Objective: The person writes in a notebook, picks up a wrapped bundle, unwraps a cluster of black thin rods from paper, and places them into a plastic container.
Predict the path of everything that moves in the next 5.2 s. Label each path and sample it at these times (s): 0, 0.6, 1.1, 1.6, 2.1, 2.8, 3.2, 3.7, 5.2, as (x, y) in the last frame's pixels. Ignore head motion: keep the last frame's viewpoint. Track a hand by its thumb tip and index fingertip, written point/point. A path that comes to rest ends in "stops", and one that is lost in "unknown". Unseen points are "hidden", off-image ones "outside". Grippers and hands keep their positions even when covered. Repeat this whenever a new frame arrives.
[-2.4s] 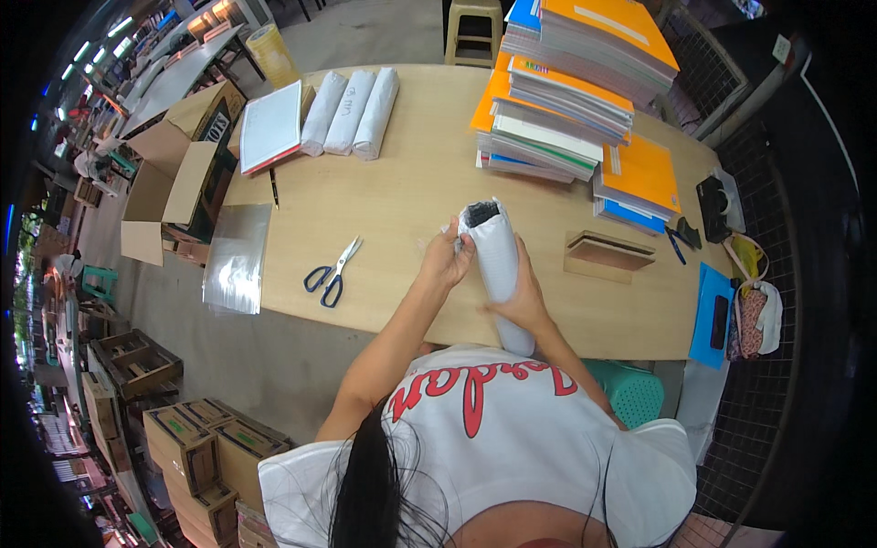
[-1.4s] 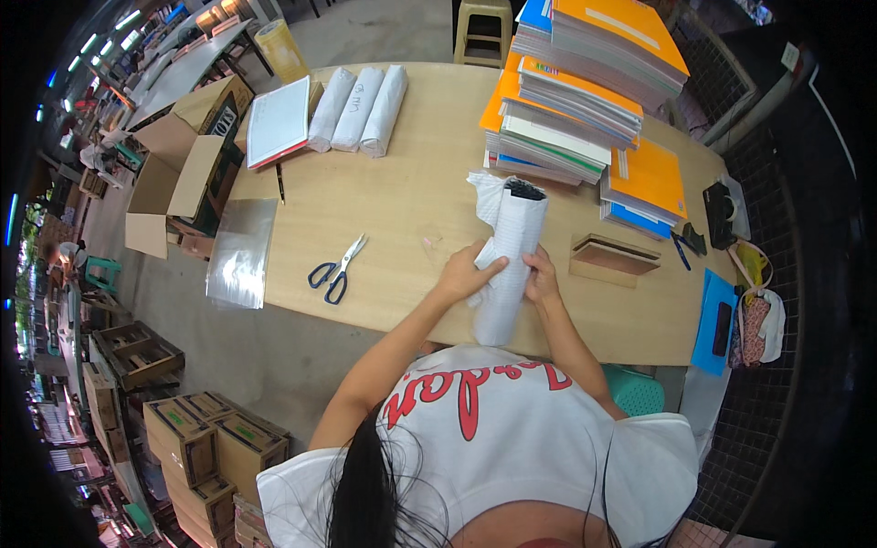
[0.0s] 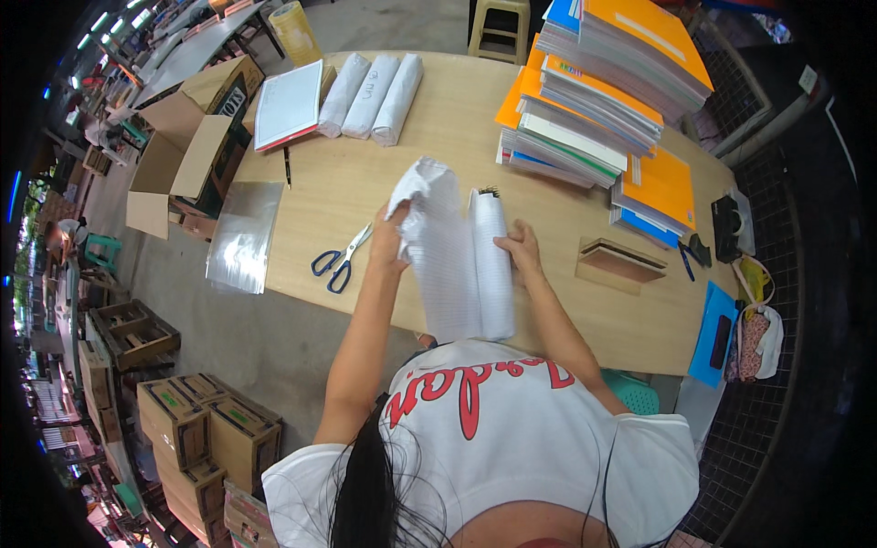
bundle of thin black rods: (492, 263) (534, 238) (498, 236) (498, 236) (498, 236) (498, 236) (498, 236) (516, 245) (512, 239)
white lined outer wrapping paper: (438, 247) (384, 257) (341, 220) (382, 227) (441, 232) (514, 315) (557, 311) (589, 308) (600, 307)
white inner wrapping paper: (492, 267) (534, 239) (497, 239) (497, 239) (497, 239) (497, 239) (497, 239) (518, 248) (512, 242)
left hand: (408, 197)/(417, 189) (253, 208)/(262, 192) (349, 234)/(323, 193) (432, 216)/(403, 200) (454, 199)/(455, 211) (483, 323)/(501, 317) (535, 322)/(536, 307) (500, 221)/(477, 210) (471, 249)/(470, 252)
right hand: (493, 237)/(516, 222) (540, 234)/(558, 204) (412, 204)/(344, 209) (431, 211)/(395, 204) (505, 227)/(445, 177) (502, 211)/(490, 218) (502, 245)/(491, 251) (580, 281)/(587, 273) (504, 294)/(548, 249)

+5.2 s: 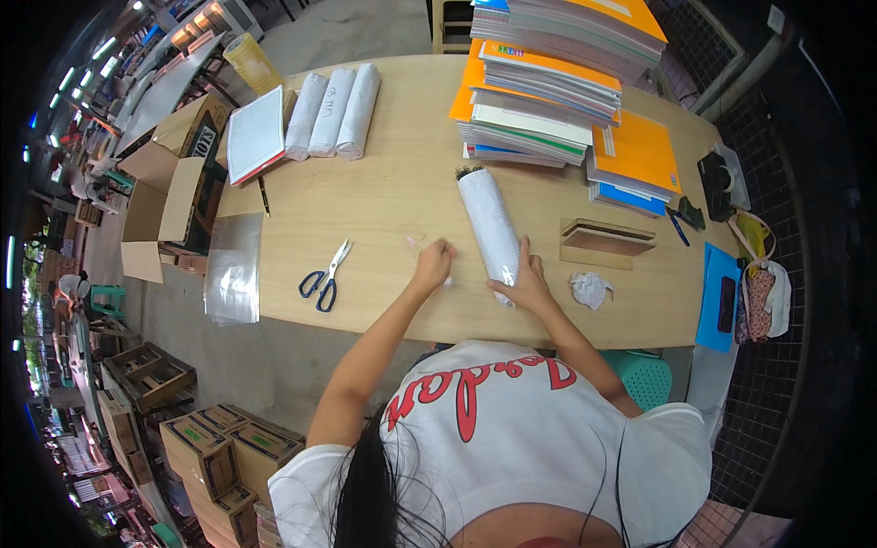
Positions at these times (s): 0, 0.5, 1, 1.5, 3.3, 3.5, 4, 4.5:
bundle of thin black rods: (489, 233) (489, 240) (497, 247) (490, 253) (467, 259) (463, 259) stops
white inner wrapping paper: (489, 236) (490, 240) (499, 248) (493, 255) (467, 262) (463, 261) stops
left hand: (450, 248)/(450, 251) (457, 203)/(461, 211) (440, 211)/(456, 213) (478, 257)/(469, 260) (450, 256)/(448, 239) (464, 220)/(462, 199) (468, 199)/(464, 187) (460, 199)/(465, 189)
right hand: (490, 289)/(528, 236) (489, 274)/(501, 248) (489, 251)/(511, 216) (492, 223)/(495, 204) (489, 206)/(481, 202) (494, 198)/(484, 197) (506, 196)/(469, 193) (506, 195)/(470, 193)

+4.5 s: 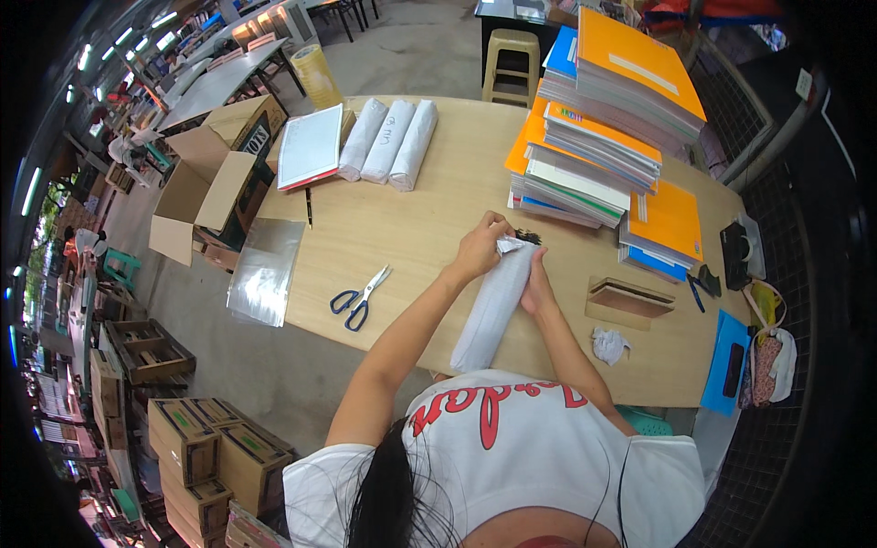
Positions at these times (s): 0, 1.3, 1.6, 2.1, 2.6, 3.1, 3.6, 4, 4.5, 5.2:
bundle of thin black rods: (495, 301) (501, 304) (505, 298) (509, 297) (509, 297) (512, 291) (513, 294) (513, 291) (516, 286) (499, 286)
white inner wrapping paper: (493, 306) (490, 327) (497, 318) (499, 316) (498, 316) (509, 307) (505, 313) (504, 310) (504, 305) (484, 304)
left hand: (504, 245)/(510, 236) (379, 404)/(368, 393) (455, 314)/(446, 304) (495, 307)/(489, 292) (498, 304)/(491, 295) (496, 335)/(493, 329) (497, 326)/(497, 304) (492, 333)/(494, 323) (484, 342)/(487, 339) (436, 366)/(442, 358)
right hand: (546, 247)/(512, 242) (543, 239)/(522, 248) (548, 234)/(530, 243) (510, 274)/(554, 266) (513, 272)/(555, 265) (516, 270)/(555, 259) (517, 271)/(555, 261) (517, 271)/(552, 260) (517, 269)/(556, 262) (510, 249)/(550, 244)

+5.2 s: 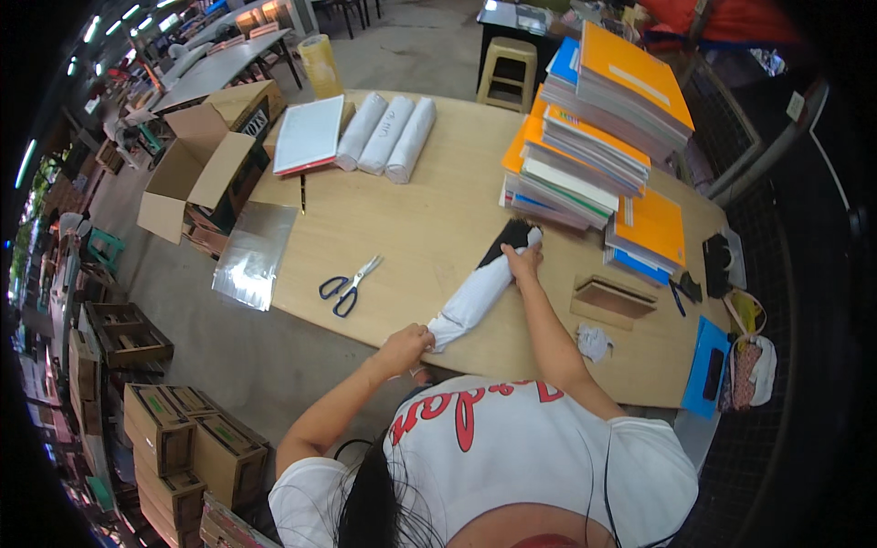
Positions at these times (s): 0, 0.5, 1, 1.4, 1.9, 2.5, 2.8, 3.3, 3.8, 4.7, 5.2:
bundle of thin black rods: (488, 281) (492, 274) (502, 273) (499, 275) (498, 279) (500, 278) (499, 280) (503, 278) (501, 276) (469, 260) (435, 248)
white inner wrapping paper: (474, 296) (481, 290) (491, 293) (483, 302) (482, 309) (480, 307) (477, 309) (484, 306) (482, 307) (463, 293) (457, 281)
left hand: (423, 354)/(431, 347) (425, 294)/(419, 291) (494, 262)/(484, 269) (478, 264)/(473, 272) (473, 265)/(473, 276) (478, 274)/(473, 276) (478, 274)/(476, 271) (478, 278)/(509, 259) (496, 275)/(505, 259) (455, 259)/(469, 263) (433, 255)/(447, 259)
right hand: (502, 246)/(540, 244) (497, 254)/(538, 260) (498, 277)/(526, 266) (488, 291)/(488, 277) (484, 299)/(491, 287) (484, 294)/(491, 276) (484, 294)/(492, 280) (519, 275)/(521, 263) (520, 281)/(523, 276) (520, 284)/(522, 280) (533, 309)/(530, 299)

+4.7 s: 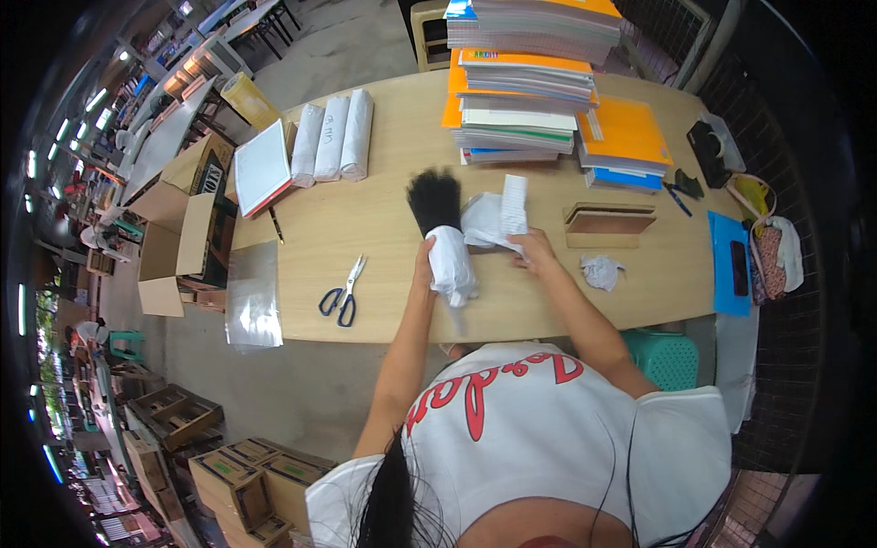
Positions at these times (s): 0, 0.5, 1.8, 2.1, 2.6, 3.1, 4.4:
bundle of thin black rods: (443, 233) (408, 234) (428, 225) (428, 227) (424, 229) (477, 254) (477, 254)
white inner wrapping paper: (452, 266) (443, 257) (571, 313) (593, 291) (568, 293) (589, 285) (536, 470)
left hand: (431, 237)/(448, 234) (410, 240)/(427, 238) (427, 230)/(430, 256) (431, 241)/(430, 267) (440, 261)/(427, 275) (613, 266)/(607, 216) (511, 473)/(535, 516)
right hand: (506, 237)/(507, 232) (523, 259)/(519, 250) (596, 300)/(595, 296) (614, 265)/(608, 260) (579, 284)/(587, 270) (582, 268)/(576, 253) (564, 453)/(565, 435)

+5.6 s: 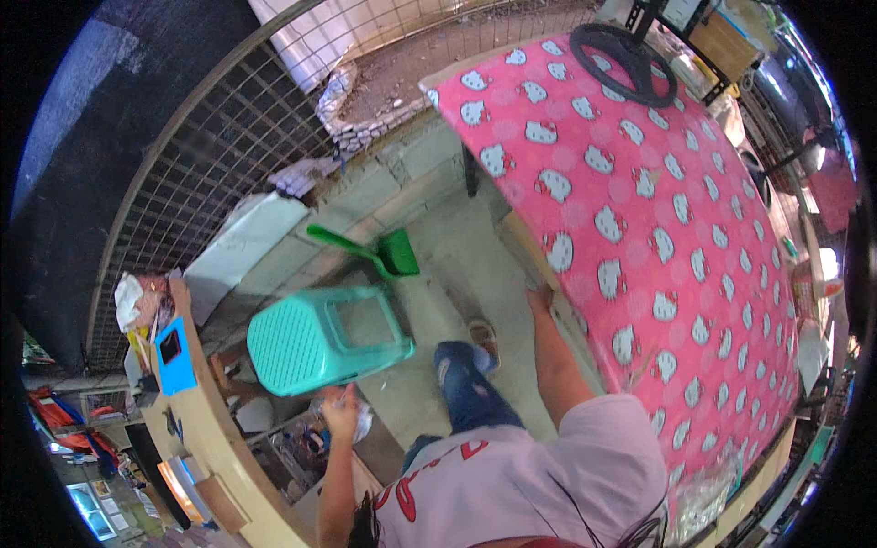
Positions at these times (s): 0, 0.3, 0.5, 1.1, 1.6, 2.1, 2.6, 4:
white inner wrapping paper: (356, 418) (312, 453) (304, 454) (311, 432) (323, 418) (342, 425) (468, 340) (252, 481)
blue and green plastic bag: hidden hidden hidden hidden hidden hidden (525, 269) (186, 468)
left hand: (351, 388)/(352, 393) (310, 424)/(306, 437) (301, 423)/(293, 434) (310, 398)/(306, 412) (327, 394)/(320, 403) (347, 396)/(343, 405) (469, 305)/(467, 310) (229, 472)/(238, 468)
right hand: (526, 284)/(540, 278) (542, 251)/(554, 252) (544, 244)/(555, 245) (543, 252)/(553, 253) (545, 259)/(554, 259) (549, 267)/(557, 268) (537, 285)/(546, 281) (199, 457)/(192, 458)

